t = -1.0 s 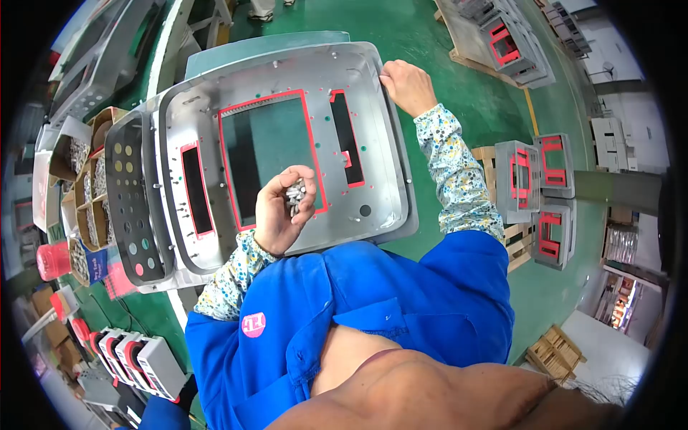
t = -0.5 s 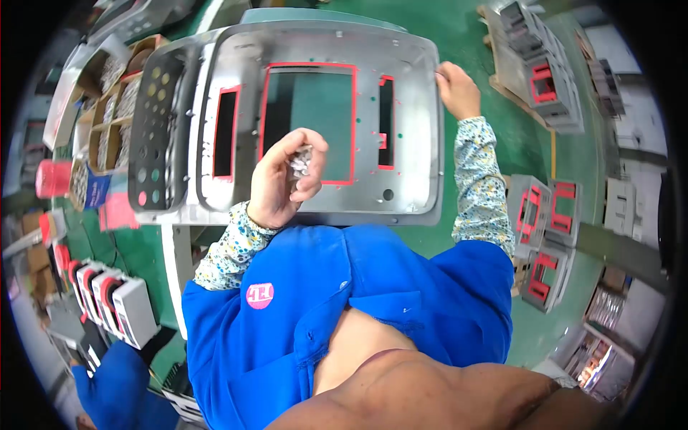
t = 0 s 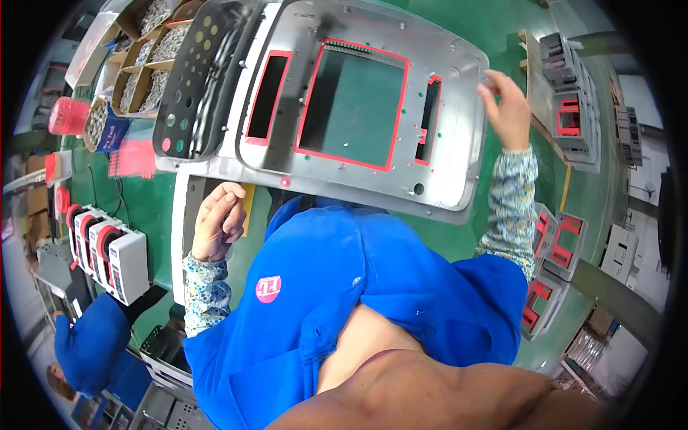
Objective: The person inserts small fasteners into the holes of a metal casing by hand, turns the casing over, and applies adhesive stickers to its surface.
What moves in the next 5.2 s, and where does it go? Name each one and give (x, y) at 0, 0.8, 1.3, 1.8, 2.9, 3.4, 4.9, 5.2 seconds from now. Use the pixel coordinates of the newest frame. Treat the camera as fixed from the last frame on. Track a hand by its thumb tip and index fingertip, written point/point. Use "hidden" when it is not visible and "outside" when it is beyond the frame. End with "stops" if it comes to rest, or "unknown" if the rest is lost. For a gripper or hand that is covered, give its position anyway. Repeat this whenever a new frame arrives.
large gray metal casing: (328, 110) (311, 100) (266, 135) (336, 18) (363, 19) stops
handful of small white fasteners: hidden hidden hidden (199, 192) (172, 73) (157, 62) stops
left hand: (231, 192)/(242, 193) (221, 183)/(229, 171) (170, 226)/(176, 227) (190, 172)/(203, 164) (175, 48)/(182, 58) (152, 39)/(173, 32) (156, 45)/(168, 39) (156, 45)/(171, 39)
right hand: (477, 90)/(482, 81) (300, 184)/(314, 188) (317, 97)/(360, 119) outside outside outside outside outside

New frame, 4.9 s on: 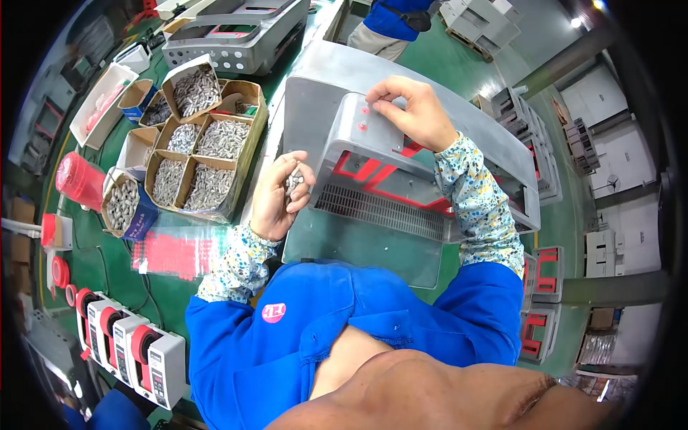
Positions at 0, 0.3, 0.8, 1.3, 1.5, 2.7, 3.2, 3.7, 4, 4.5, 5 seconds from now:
large gray metal casing: (406, 145) (406, 145) (406, 145) (406, 145) (406, 145) (417, 151) (428, 159) stops
handful of small white fasteners: (294, 182) (297, 186) (304, 188) (272, 213) (284, 211) (344, 204) (352, 210) (345, 211) (352, 210) (351, 208) (347, 213)
left hand: (289, 160)/(305, 158) (293, 160)/(309, 160) (303, 164)/(320, 164) (267, 182)/(280, 197) (252, 201)/(263, 222) (342, 179)/(363, 182) (349, 179)/(370, 172) (350, 187)/(364, 181) (357, 191)/(366, 185) (351, 183)/(365, 184) (350, 183)/(363, 183)
right hand: (381, 104)/(374, 99) (376, 108)/(370, 103) (374, 111)/(375, 108) (367, 109)/(376, 107) (369, 108)/(379, 106) (408, 118)/(409, 115) (370, 196)/(367, 188) (418, 150)/(416, 149) (414, 147)/(411, 143) (417, 153)/(411, 148) (395, 176)/(409, 167)

